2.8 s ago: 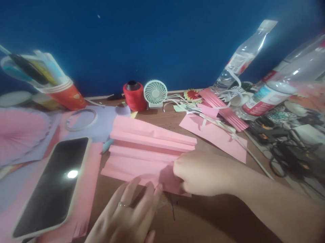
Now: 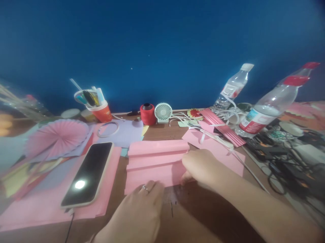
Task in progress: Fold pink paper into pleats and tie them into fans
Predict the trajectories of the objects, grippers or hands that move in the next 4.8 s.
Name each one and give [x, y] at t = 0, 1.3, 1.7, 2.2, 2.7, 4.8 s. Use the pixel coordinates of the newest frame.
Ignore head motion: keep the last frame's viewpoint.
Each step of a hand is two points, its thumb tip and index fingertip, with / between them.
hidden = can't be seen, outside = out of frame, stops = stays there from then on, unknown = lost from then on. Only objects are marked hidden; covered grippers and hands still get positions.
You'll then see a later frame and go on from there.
creased pink paper sheet: [156, 165] [159, 165] [162, 162] stops
left hand: [150, 209]/[162, 196] [163, 237]/[165, 204] [157, 211]/[166, 195] unknown
right hand: [183, 187]/[189, 169] [188, 185]/[194, 171] [173, 207]/[170, 186] [175, 206]/[173, 185] [174, 207]/[169, 185] [188, 197]/[194, 173]

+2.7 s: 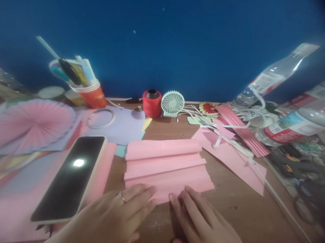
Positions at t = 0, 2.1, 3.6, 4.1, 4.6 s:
creased pink paper sheet: [167, 169] [164, 170] hidden [174, 240] outside
left hand: [129, 223]/[156, 203] [119, 230]/[134, 209] unknown
right hand: [179, 232]/[174, 198] [197, 220]/[207, 188] outside [185, 192]/[180, 193] [184, 195]/[184, 199]

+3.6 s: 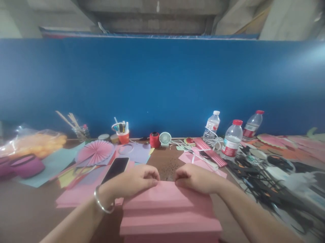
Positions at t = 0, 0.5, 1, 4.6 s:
creased pink paper sheet: [170, 213] [168, 208] [168, 210] [164, 187]
left hand: [157, 180]/[158, 185] [154, 180]/[156, 186] [144, 190]/[152, 191] unknown
right hand: [180, 183]/[177, 187] [174, 182]/[171, 182] [174, 184]/[174, 188] [158, 187]/[153, 185]

